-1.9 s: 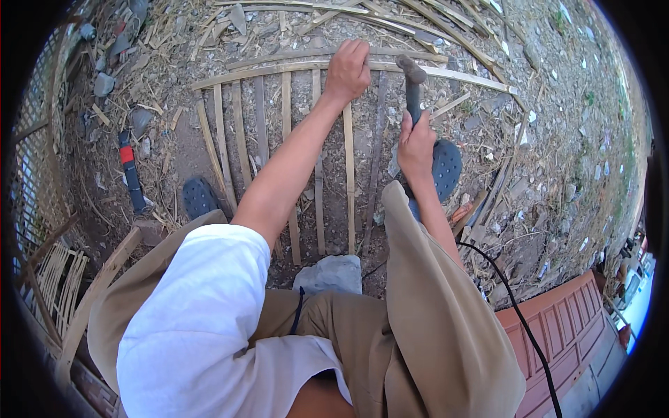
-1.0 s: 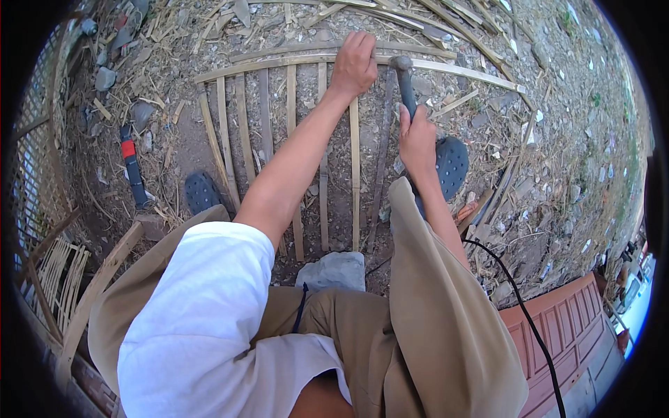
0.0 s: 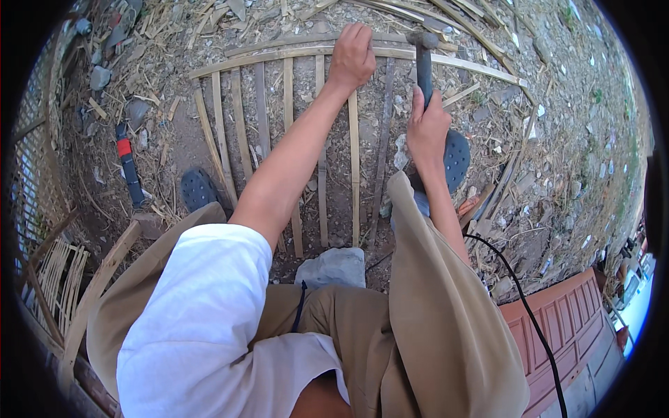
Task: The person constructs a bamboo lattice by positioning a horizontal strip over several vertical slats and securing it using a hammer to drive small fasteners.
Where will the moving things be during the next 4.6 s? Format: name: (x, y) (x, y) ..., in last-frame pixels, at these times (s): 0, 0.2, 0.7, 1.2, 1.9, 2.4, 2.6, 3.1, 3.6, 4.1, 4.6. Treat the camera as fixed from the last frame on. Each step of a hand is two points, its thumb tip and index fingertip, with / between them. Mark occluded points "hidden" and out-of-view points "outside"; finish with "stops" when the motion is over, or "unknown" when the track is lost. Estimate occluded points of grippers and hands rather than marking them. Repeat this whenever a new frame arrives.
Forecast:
hammer with dark handle: (424, 75) (459, 89) (416, 83) (397, 79) (418, 82) (427, 92) (437, 92) (441, 99) (432, 118) (426, 118) (424, 111)
bamboo lattice of slats joined to a cross strip: (319, 131) (321, 131) (322, 130) (319, 130) (323, 130) (320, 130) (315, 129) (317, 133) (290, 134) (308, 128) (313, 126)
left hand: (368, 46)/(368, 41) (369, 46)/(369, 41) (370, 44)/(368, 40) (361, 43)/(358, 41) (364, 43)/(363, 42) (379, 53)/(380, 42) (372, 53)/(379, 41) (376, 51)/(388, 38) (220, 53)/(237, 41) (221, 86)/(210, 59) (222, 82)/(204, 70)
right hand: (415, 91)/(423, 102) (436, 92)/(441, 102) (413, 94)/(420, 107) (398, 95)/(411, 102) (409, 96)/(421, 107) (422, 105)/(422, 118) (430, 102)/(420, 118) (432, 106)/(425, 120) (417, 125)/(419, 131) (415, 126)/(431, 114) (397, 122)/(407, 105)

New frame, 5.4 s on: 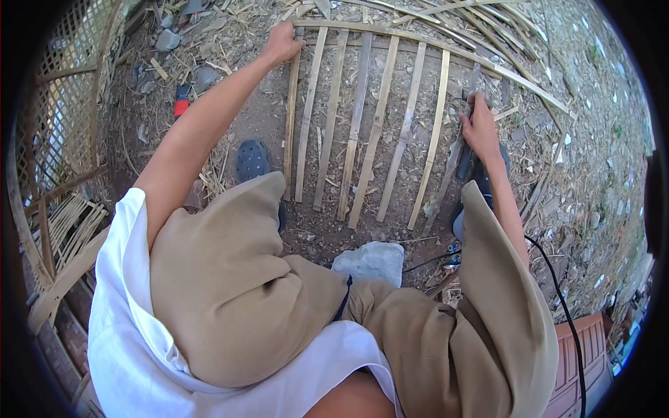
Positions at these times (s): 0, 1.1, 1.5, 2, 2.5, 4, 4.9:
hammer with dark handle: (466, 136) (466, 136) (466, 136) (466, 136) (466, 136) (466, 133) (502, 148)
bamboo lattice of slats joined to a cross strip: (380, 112) (373, 111) (369, 108) (369, 103) (370, 99) (374, 106) (365, 120)
left hand: (305, 43)/(293, 30) (403, 32)/(395, 20) (416, 34)/(405, 23) (420, 36)/(412, 30) (411, 31)/(412, 24) (444, 23)/(427, 10) (414, 51)/(414, 42)
right hand: (463, 114)/(472, 101) (494, 120)/(496, 121) (486, 125)/(484, 125) (486, 128)/(484, 128) (484, 131)/(483, 131) (470, 136)/(480, 133) (498, 165)/(509, 158)

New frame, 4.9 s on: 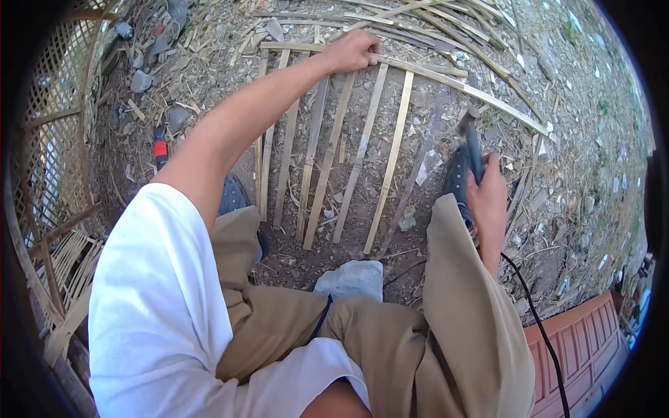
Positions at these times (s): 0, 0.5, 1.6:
hammer with dark handle: (475, 153) (418, 77) (416, 98)
bamboo lattice of slats joined to a cross strip: (333, 141) (341, 139) (332, 155)
left hand: (375, 64)/(375, 54) (364, 62)/(368, 50) (335, 76)/(339, 67)
right hand: (471, 172)/(483, 162) (419, 93)/(428, 83) (418, 112)/(426, 104)

